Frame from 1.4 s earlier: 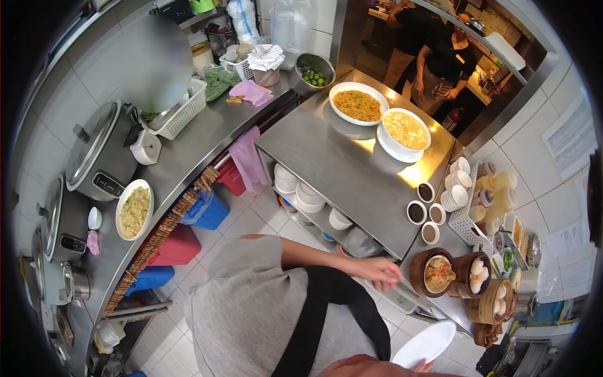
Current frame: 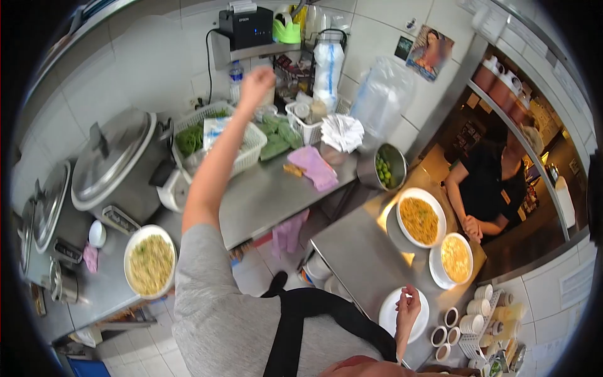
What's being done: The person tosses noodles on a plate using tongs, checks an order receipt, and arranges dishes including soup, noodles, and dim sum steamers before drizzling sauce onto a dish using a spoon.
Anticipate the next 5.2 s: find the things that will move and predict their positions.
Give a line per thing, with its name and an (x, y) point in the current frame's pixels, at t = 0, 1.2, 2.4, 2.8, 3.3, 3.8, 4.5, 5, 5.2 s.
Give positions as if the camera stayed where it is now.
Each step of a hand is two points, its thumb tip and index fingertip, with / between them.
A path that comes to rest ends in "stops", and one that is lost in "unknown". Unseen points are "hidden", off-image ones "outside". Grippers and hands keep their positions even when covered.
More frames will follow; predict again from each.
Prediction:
white paper order receipt: hidden (420, 191) (398, 242) (408, 344) outside hidden hidden hidden hidden
left hand: (275, 77)/(273, 72) (407, 188)/(421, 183) (393, 233)/(397, 231) (411, 335)/(416, 336) outside outside unknown
right hand: (403, 295)/(408, 286) (428, 204)/(442, 183) unknown

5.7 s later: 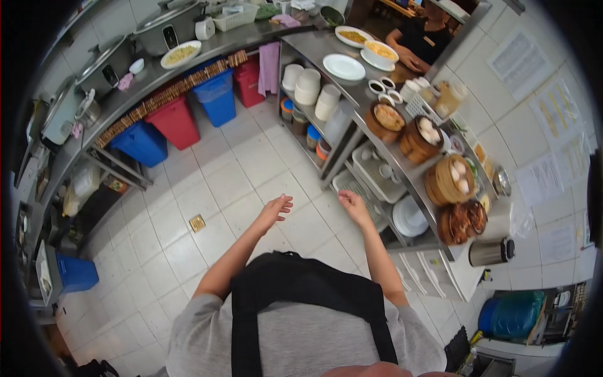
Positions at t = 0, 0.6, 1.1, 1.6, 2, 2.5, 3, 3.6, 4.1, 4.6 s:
clear plastic container: hidden (336, 114) (335, 120) (329, 112) (315, 109) (335, 187) outside outside hidden hidden
left hand: (284, 194)/(292, 200) (302, 108)/(303, 119) (330, 105)/(328, 115) (326, 95)/(327, 108) (320, 104)/(321, 117) (353, 156)/(347, 170) (324, 215)/(321, 212) (382, 321)/(383, 319) (276, 252)/(273, 246) (279, 228)/(271, 233)
right hand: (339, 198)/(338, 193) (337, 109)/(348, 108) (351, 109)/(355, 115) unknown

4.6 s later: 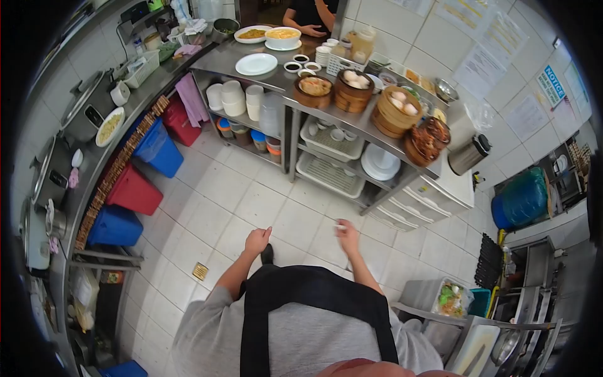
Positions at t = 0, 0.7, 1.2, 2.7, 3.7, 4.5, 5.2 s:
white round plate: (256, 64) (256, 64) (252, 73) (272, 113) (258, 103) (332, 135) (384, 149)
left hand: (271, 231)/(266, 240) (236, 83)/(233, 87) (241, 81)/(234, 77) (253, 116)/(257, 106) (238, 106)/(241, 95) (307, 123)/(319, 114) (365, 142)/(368, 132)
right hand: (342, 230)/(343, 222) (323, 113)/(326, 113) (326, 96)/(334, 99) (320, 78)/(318, 79) (325, 77)/(326, 73) (432, 161)/(433, 159) (449, 144)/(448, 145)

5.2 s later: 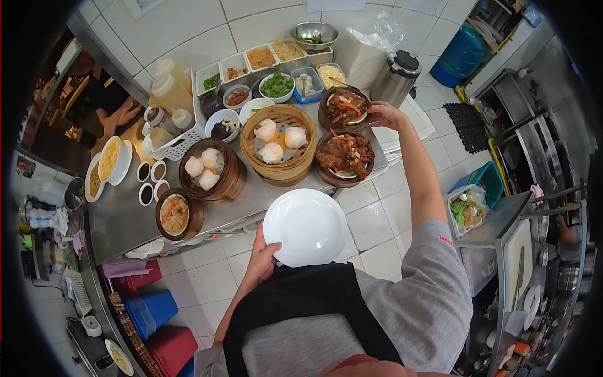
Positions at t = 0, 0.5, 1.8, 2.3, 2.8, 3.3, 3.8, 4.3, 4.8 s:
white round plate: (305, 229) (303, 222) (290, 121) (183, 132) (176, 147) (186, 139) (200, 122) (198, 123) (168, 141)
bamboo steamer of chicken feet: (344, 108) (350, 109) (280, 97) (175, 111) (170, 133) (179, 128) (192, 108) (190, 110) (161, 132)
metal spoon: hidden hidden hidden hidden (243, 89) (250, 84) (202, 46) (179, 52) (237, 79)
left hand: (280, 246)/(271, 218) (275, 241)/(263, 209) (248, 110)/(248, 100) (148, 137)/(150, 126) (141, 166)/(142, 156) (152, 159)/(152, 152) (163, 139)/(164, 131) (162, 140)/(164, 133) (137, 167)/(137, 157)
right hand: (368, 109)/(366, 106) (375, 106)/(372, 110) (335, 63)/(335, 69) (257, 66)/(264, 68) (242, 82)/(246, 84) (259, 68)/(256, 74) (215, 17)/(211, 29) (193, 25)/(189, 37) (246, 70)/(246, 74)

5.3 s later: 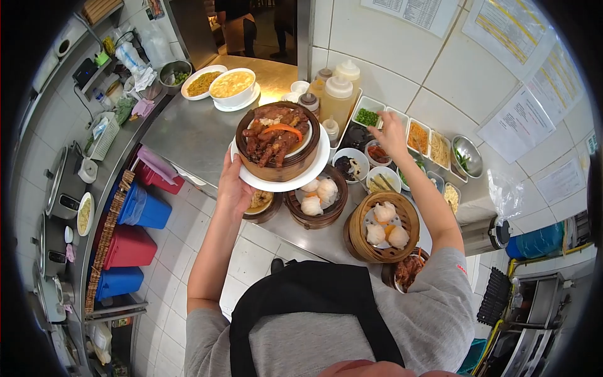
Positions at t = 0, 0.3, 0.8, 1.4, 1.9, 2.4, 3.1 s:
white round plate: (280, 158) (278, 157) (278, 163) (303, 163) (287, 161) (250, 175) (234, 177)
bamboo steamer of chicken feet: (277, 139) (276, 140) (275, 146) (305, 147) (288, 144) (244, 159) (225, 162)
metal spoon: (373, 131) (355, 164) (354, 160) (369, 108) (369, 137) (355, 157) hidden
left hand: (235, 154)/(240, 142) (234, 154)/(238, 143) (234, 159)/(237, 148) (259, 154)/(263, 144) (242, 156)/(245, 144) (207, 180)/(210, 167) (192, 190)/(194, 176)
right hand: (370, 129)/(377, 120) (364, 175)/(364, 170) (363, 155)/(361, 156) (393, 132)/(386, 123) (384, 135)/(381, 130) (363, 153)/(365, 153) (367, 145)/(368, 146)

